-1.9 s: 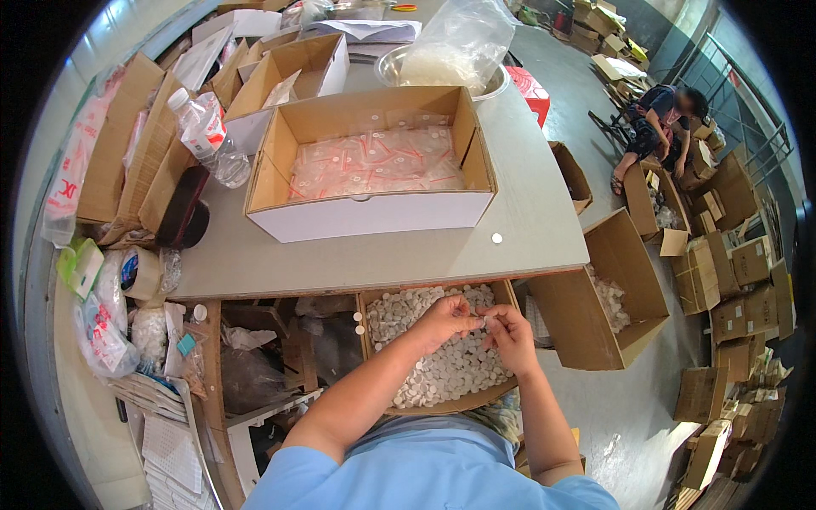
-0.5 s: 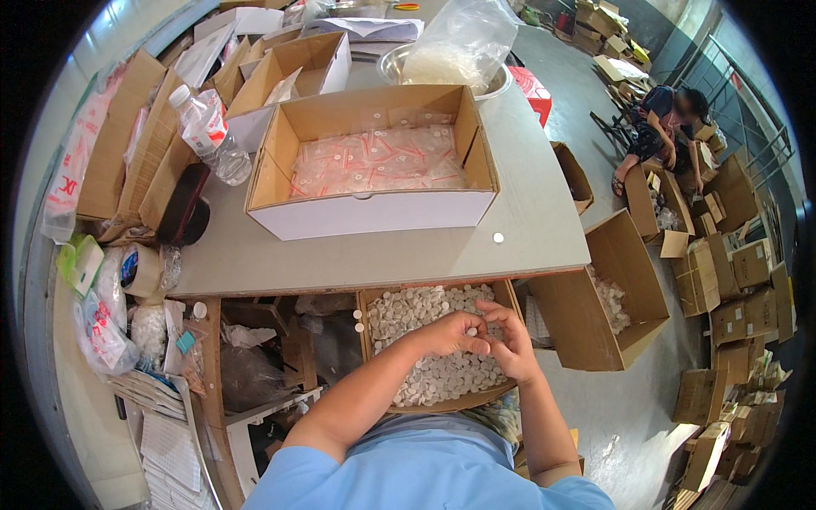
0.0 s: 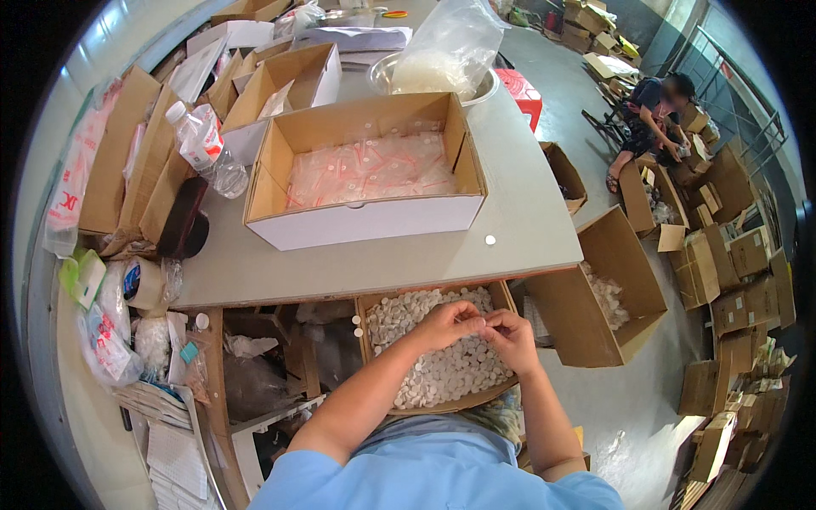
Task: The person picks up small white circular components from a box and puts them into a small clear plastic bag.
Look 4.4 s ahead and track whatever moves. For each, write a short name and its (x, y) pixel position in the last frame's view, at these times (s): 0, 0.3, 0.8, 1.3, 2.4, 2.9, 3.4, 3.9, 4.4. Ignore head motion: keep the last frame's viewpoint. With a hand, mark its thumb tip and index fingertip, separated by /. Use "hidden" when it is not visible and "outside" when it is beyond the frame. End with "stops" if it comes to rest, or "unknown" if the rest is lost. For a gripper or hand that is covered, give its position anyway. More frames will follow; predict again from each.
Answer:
shallow cardboard box of white discs: (437, 347) (437, 347) (437, 347) (446, 333) (530, 392) (529, 380) (527, 391) (523, 370) (526, 370)
small clear zip bag: (479, 328) (472, 340) (468, 339) (615, 286) hidden hidden hidden hidden hidden
left hand: (484, 324)/(482, 324) (477, 324)/(475, 330) (476, 323)/(470, 331) (482, 398)/(479, 382) (372, 225)/(364, 224) (366, 230)/(359, 230) (373, 237)/(363, 236) (395, 218)/(391, 200) (408, 199)/(444, 179)
right hand: (479, 333)/(482, 328) (481, 328)/(484, 328) (481, 335)/(480, 337) (609, 302)/(604, 312) (588, 443)/(611, 400) (581, 443)/(612, 399) (578, 444)/(611, 394) (578, 414)/(604, 363) (581, 421)/(601, 372)

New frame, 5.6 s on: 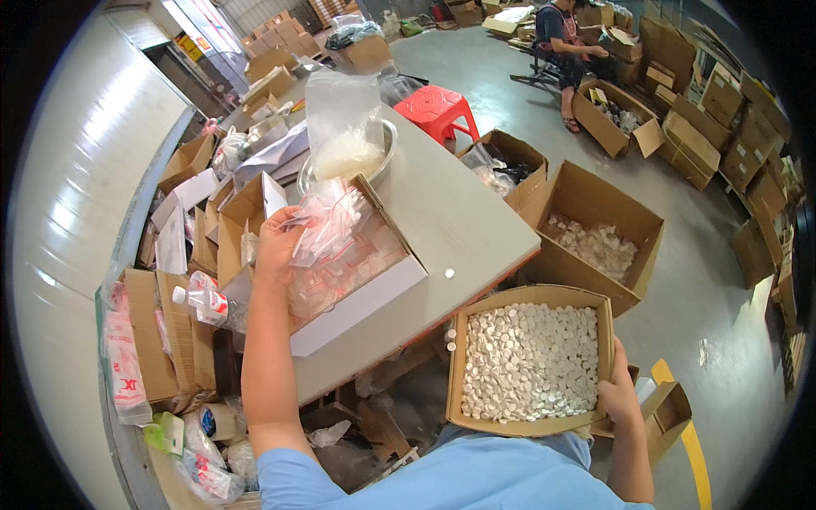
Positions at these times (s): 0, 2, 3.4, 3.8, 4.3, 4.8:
bunch of clear red-striped zip bags: (328, 223) (548, 368) stops
small clear zip bag: hidden (519, 367) (524, 363) (523, 366) (538, 368) (523, 355)
left hand: (313, 225)/(307, 215) (521, 352)/(520, 347) (518, 350)/(515, 351) (518, 353)/(514, 351) (538, 356)/(530, 360) (537, 363)/(533, 356)
right hand: (604, 389)/(607, 332) (525, 409)/(512, 404) (547, 391)/(546, 383) (545, 385)/(543, 380) (558, 311)/(552, 316) (532, 335)/(521, 343)

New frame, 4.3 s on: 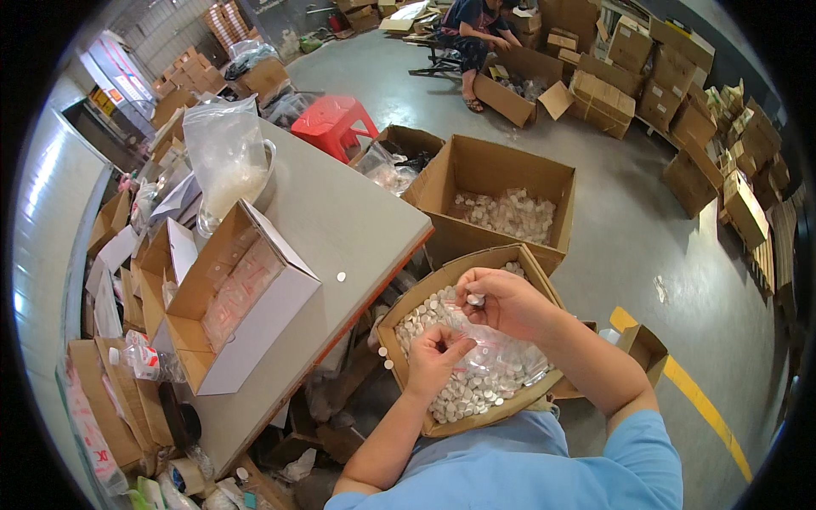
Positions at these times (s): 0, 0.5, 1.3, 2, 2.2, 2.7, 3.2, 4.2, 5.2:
small clear zip bag: (473, 351) (456, 341) (453, 347) (459, 335) (461, 335) (516, 223) hidden hidden hidden
small clear zip bag: hidden hidden hidden hidden hidden hidden (481, 355) (468, 341) (458, 347)
left hand: (469, 339)/(462, 345) (473, 346)/(467, 340) (481, 355)/(475, 353) (460, 332)/(459, 327) (460, 332)/(458, 331) (491, 355)/(488, 346) (489, 368)/(493, 352) (461, 330)/(460, 320) (449, 330)/(450, 333)
right hand: (473, 286)/(467, 293) (451, 318)/(443, 329) (459, 347)/(453, 351) (473, 336)/(474, 329) (472, 334)/(473, 325) (521, 240)/(520, 231) (496, 292)/(490, 277) (491, 273)/(480, 292) (464, 340)/(477, 345)

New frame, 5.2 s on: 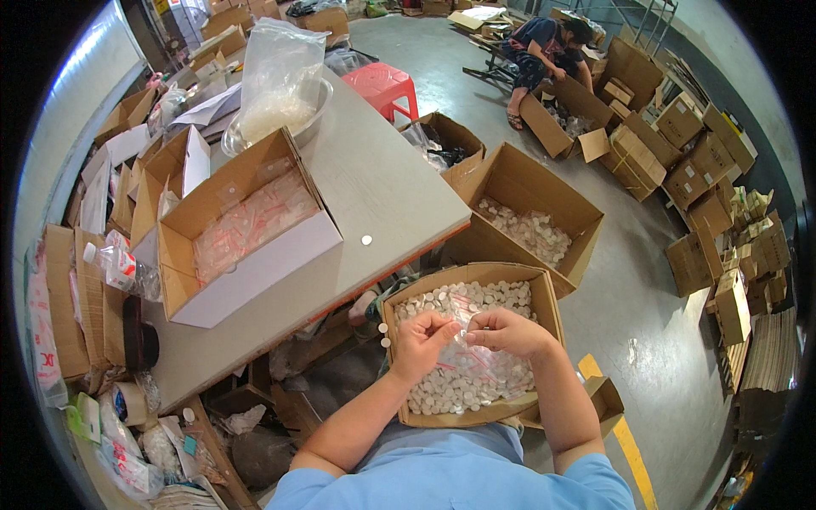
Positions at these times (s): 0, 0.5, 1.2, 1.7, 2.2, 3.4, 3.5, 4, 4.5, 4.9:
small clear zip bag: (459, 344) (458, 348) (463, 338) (466, 351) (465, 350) (457, 327) (458, 329) (463, 334) hidden hidden
left hand: (455, 325)/(454, 328) (455, 328)/(453, 331) (459, 328)/(460, 322) (467, 340)/(465, 338) (474, 340)/(463, 344) (459, 325)/(466, 313) (462, 324)/(463, 316) (460, 322)/(457, 321) (478, 361)/(483, 351) (477, 348)/(480, 341)
right hand: (467, 339)/(477, 347) (469, 342)/(474, 351) (480, 307)/(476, 313) (486, 294)/(482, 301) (472, 286)/(464, 298) (466, 334)/(469, 325) (468, 331)/(474, 323) (476, 313)/(480, 311) (523, 259)/(518, 250) (497, 315)/(491, 289)

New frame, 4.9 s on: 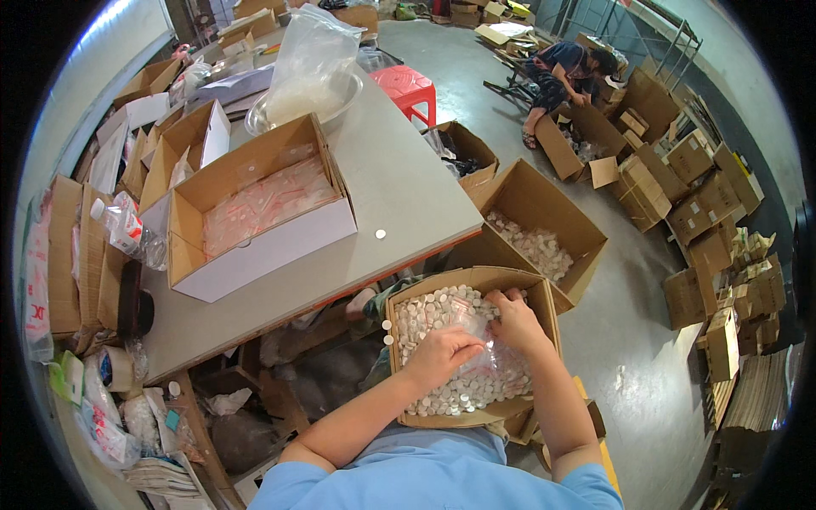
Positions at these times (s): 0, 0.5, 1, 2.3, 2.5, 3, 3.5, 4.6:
small clear zip bag: (485, 356) (478, 359) (469, 356) (455, 350) (455, 349) (454, 345) (453, 334) (463, 338)
left hand: (475, 352)/(478, 346) (473, 348)/(468, 347) (470, 342)/(465, 343) (477, 365)/(480, 338) (477, 369)/(481, 343) (479, 358)/(465, 353) (476, 344)/(460, 339) (464, 327)/(462, 331)
right hand: (496, 324)/(492, 298) (508, 293)/(497, 294) (518, 282)/(500, 291) (499, 321)/(458, 336) (469, 343)/(454, 343) (481, 328)/(472, 321) (475, 329)/(472, 320) (471, 334)/(473, 333)

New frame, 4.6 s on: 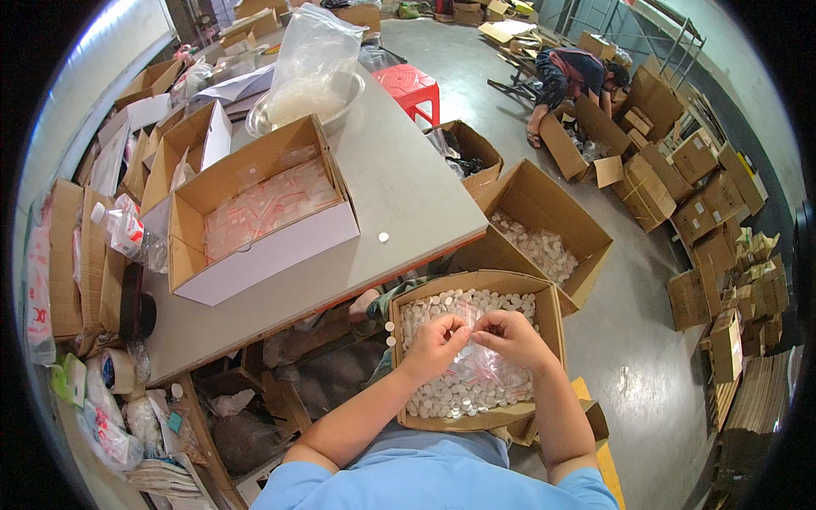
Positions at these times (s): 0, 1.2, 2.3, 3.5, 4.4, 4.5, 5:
small clear zip bag: hidden (488, 364) (479, 360) (462, 346) (458, 338) (459, 338) (573, 241)
left hand: (468, 331)/(466, 334) (483, 362)/(485, 357) (473, 350)/(470, 348) (480, 355)/(479, 352) (465, 337)/(464, 338) (465, 337)/(464, 338) (486, 396)/(490, 388)
right hand: (475, 338)/(477, 336) (503, 333)/(504, 313) (497, 315)/(484, 314) (483, 349)/(467, 339) (475, 341)/(480, 335) (476, 338)/(479, 334) (570, 264)/(564, 260)

